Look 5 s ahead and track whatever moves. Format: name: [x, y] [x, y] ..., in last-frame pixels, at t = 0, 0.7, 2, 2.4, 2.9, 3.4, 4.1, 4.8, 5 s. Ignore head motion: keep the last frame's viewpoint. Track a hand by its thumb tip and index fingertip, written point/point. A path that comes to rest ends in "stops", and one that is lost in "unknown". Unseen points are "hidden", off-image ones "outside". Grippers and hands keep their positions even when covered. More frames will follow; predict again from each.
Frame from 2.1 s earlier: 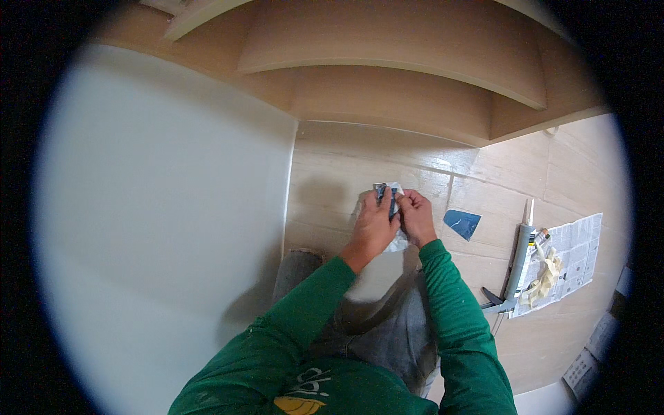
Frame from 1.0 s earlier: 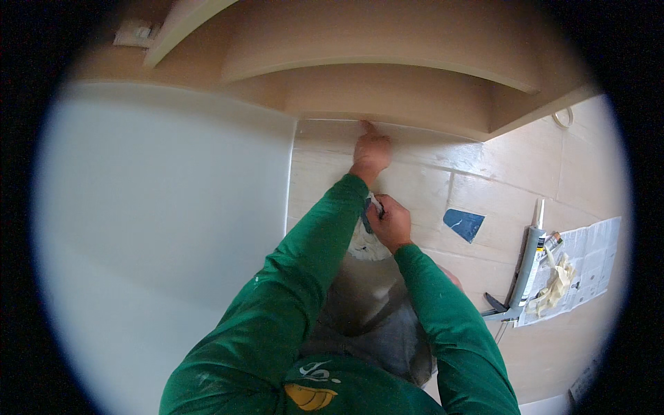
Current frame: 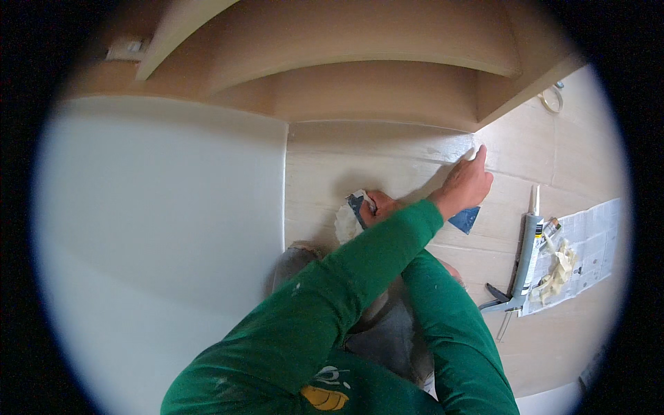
putty knife with dark handle: [357, 207] [363, 208] [364, 205] [364, 201] [368, 197] [368, 198] [353, 195] [356, 198] [363, 197]
round white rag: [351, 220] [361, 230] [362, 228] [369, 224] [362, 220] [363, 221] [344, 207] [358, 224] [366, 219]
left hand: [484, 173]/[474, 143] [329, 131]/[310, 121] [340, 186]/[330, 160] [359, 236]/[361, 216] [326, 170]/[308, 149] [335, 136]/[327, 129] [431, 144]/[424, 145] [468, 221]/[467, 183] [359, 224]/[351, 198]
right hand: [362, 203]/[367, 197] [374, 202]/[376, 196] [371, 201]/[374, 195] [375, 194]/[378, 191] [380, 192]/[384, 188] [378, 196]/[381, 191] [362, 202]/[364, 196] [367, 192]/[372, 187] [367, 192]/[370, 187]

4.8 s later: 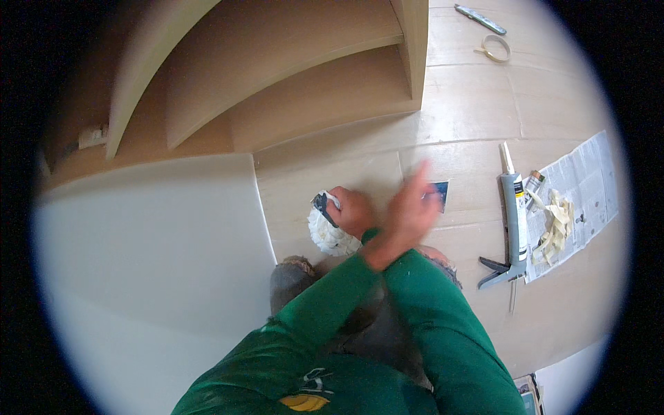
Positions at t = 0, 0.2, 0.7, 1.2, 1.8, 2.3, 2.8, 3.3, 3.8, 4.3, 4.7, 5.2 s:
putty knife with dark handle: [323, 206] [330, 204] [334, 216] [334, 216] [334, 216] [334, 216] [334, 216] [334, 216] [334, 216] [329, 221] [333, 204] [311, 183]
round white rag: [332, 230] [338, 223] [340, 229] [340, 229] [340, 229] [340, 229] [340, 229] [340, 229] [340, 229] [334, 233] [350, 203] [317, 179]
left hand: [434, 199]/[422, 162] [335, 230]/[320, 208] [329, 249]/[317, 224] [305, 262]/[294, 241] [304, 259]/[290, 238] [305, 258]/[291, 235] [309, 257]/[296, 235] [310, 256]/[295, 234] [312, 256]/[295, 234] [312, 243]/[297, 221] [342, 223]/[336, 203] [323, 207]/[308, 186]
right hand: [335, 198]/[339, 192] [335, 198]/[338, 192] [431, 141]/[443, 121] [435, 128]/[431, 108] [352, 247]/[349, 232] [420, 149]/[428, 139] [425, 149]/[429, 141] [409, 158]/[415, 144] [383, 227]/[391, 209] [363, 218]/[364, 209] [364, 171]/[365, 158] [322, 158]/[310, 144]

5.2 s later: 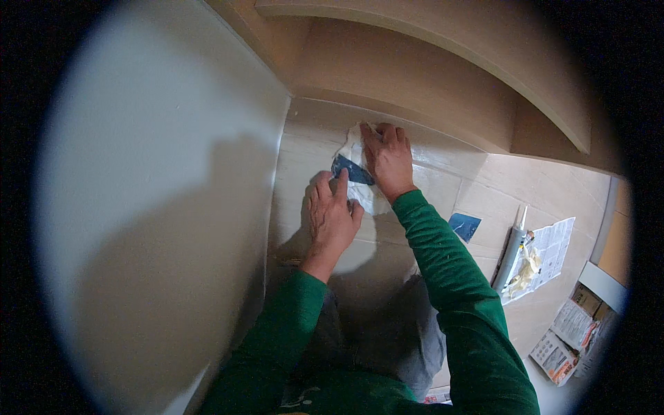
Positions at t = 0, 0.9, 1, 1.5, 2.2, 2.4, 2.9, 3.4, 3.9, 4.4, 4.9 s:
putty knife with dark handle: [351, 170] [349, 160] [355, 160] [369, 161] [390, 161] [394, 161] [413, 173] [382, 201] [381, 219] [402, 208] [451, 229]
round white rag: [359, 168] [361, 161] [365, 162] [382, 168] [403, 171] [405, 171] [424, 187] [393, 206] [397, 224] [381, 224] [309, 156]
left hand: [354, 202]/[343, 172] [353, 196]/[341, 161] [357, 198]/[348, 161] [370, 202]/[365, 165] [389, 203]/[387, 165] [391, 203]/[391, 165] [396, 214]/[406, 183] [342, 242]/[338, 215] [336, 219]/[330, 194] [372, 243]/[371, 209] [334, 179]/[324, 148]
right hand: [370, 146]/[365, 124] [374, 143]/[376, 117] [380, 144]/[383, 118] [398, 148]/[403, 123] [420, 152]/[425, 128] [423, 155]/[429, 130] [443, 173]/[451, 154] [411, 187]/[413, 168] [383, 228]/[393, 214] [399, 216]/[398, 214] [446, 227]/[436, 224]

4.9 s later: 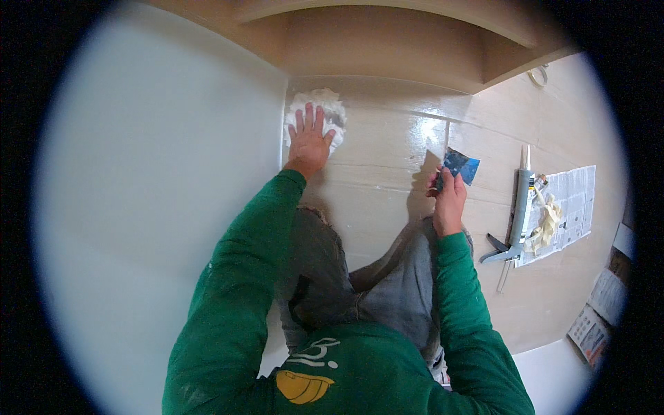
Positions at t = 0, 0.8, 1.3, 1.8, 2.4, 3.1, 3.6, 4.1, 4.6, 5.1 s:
putty knife with dark handle: [449, 169] [459, 165] [450, 161] [405, 178] [426, 158] [436, 160] [412, 128] [421, 117] [422, 108] [426, 103]
round white rag: [315, 121] [388, 224] [379, 163] [381, 163] [381, 167] [393, 153] [392, 148] [401, 142] [396, 130] [400, 126]
left hand: [339, 137]/[326, 113] [389, 243]/[399, 221] [363, 150]/[350, 129] [365, 150]/[356, 135] [398, 131]/[393, 125] [406, 119]/[404, 115] [411, 105]/[409, 101] [419, 111]/[420, 107] [422, 107]/[428, 96] [424, 104]/[431, 94]
right hand: [444, 168]/[436, 167] [457, 166]/[447, 161] [449, 162]/[438, 160] [406, 182]/[401, 189] [425, 160]/[421, 169] [442, 159]/[434, 172] [417, 124]/[411, 138] [424, 111]/[414, 124] [427, 104]/[417, 111] [433, 99]/[421, 108]

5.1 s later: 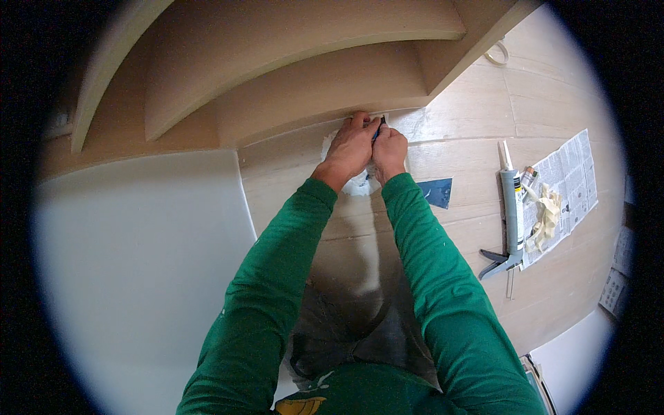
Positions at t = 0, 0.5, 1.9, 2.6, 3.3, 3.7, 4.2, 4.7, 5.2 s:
putty knife with dark handle: [379, 130] [375, 124] [339, 137] [379, 125] [340, 137] [364, 141] [368, 130] [357, 132] [353, 132]
round white rag: [358, 164] [356, 159] [315, 173] [358, 158] [325, 171] [312, 198] stops
left hand: [372, 136]/[377, 121] [367, 145]/[370, 123] [332, 162]/[338, 139] [370, 151]/[374, 125] [330, 162]/[334, 138] [302, 208]/[297, 184] [298, 207]/[291, 184] stops
right hand: [383, 123]/[375, 136] [376, 123]/[369, 135] [338, 137]/[338, 147] [382, 125]/[373, 135] [337, 139]/[337, 148] [371, 138]/[366, 154] [372, 126]/[366, 142] [363, 129]/[360, 142] [359, 130]/[358, 142]

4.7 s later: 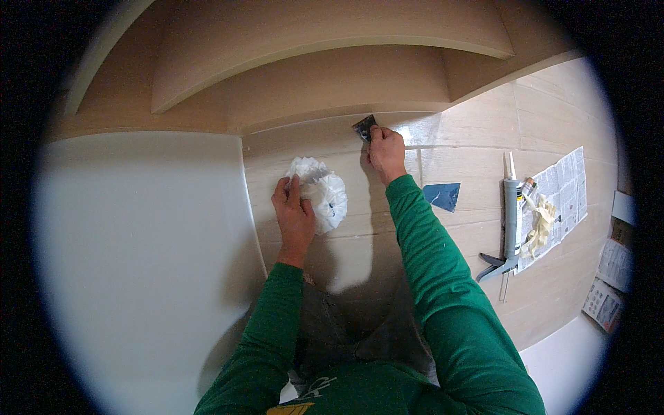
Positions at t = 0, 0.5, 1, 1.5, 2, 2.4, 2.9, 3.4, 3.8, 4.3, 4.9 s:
putty knife with dark handle: [367, 130] [363, 129] [352, 134] [339, 207] [355, 223] [374, 240] [331, 212] [264, 149] [263, 139] [262, 135] [262, 131]
round white rag: [319, 194] [319, 194] [317, 194] [311, 196] [314, 223] [298, 249] stops
left hand: [301, 202]/[295, 178] [301, 202]/[295, 178] [301, 201]/[294, 177] [301, 213]/[295, 190] [324, 247]/[320, 225] [337, 268]/[334, 252] [318, 321]/[307, 304] [319, 327]/[309, 310] stops
right hand: [374, 127]/[368, 140] [370, 128]/[367, 140] [361, 130]/[361, 141] [342, 229]/[333, 208] [357, 245]/[355, 228] [375, 245]/[378, 237] [333, 215]/[332, 215] [261, 144]/[255, 149] [262, 130]/[253, 136] [262, 125]/[253, 131] [261, 125]/[254, 133]

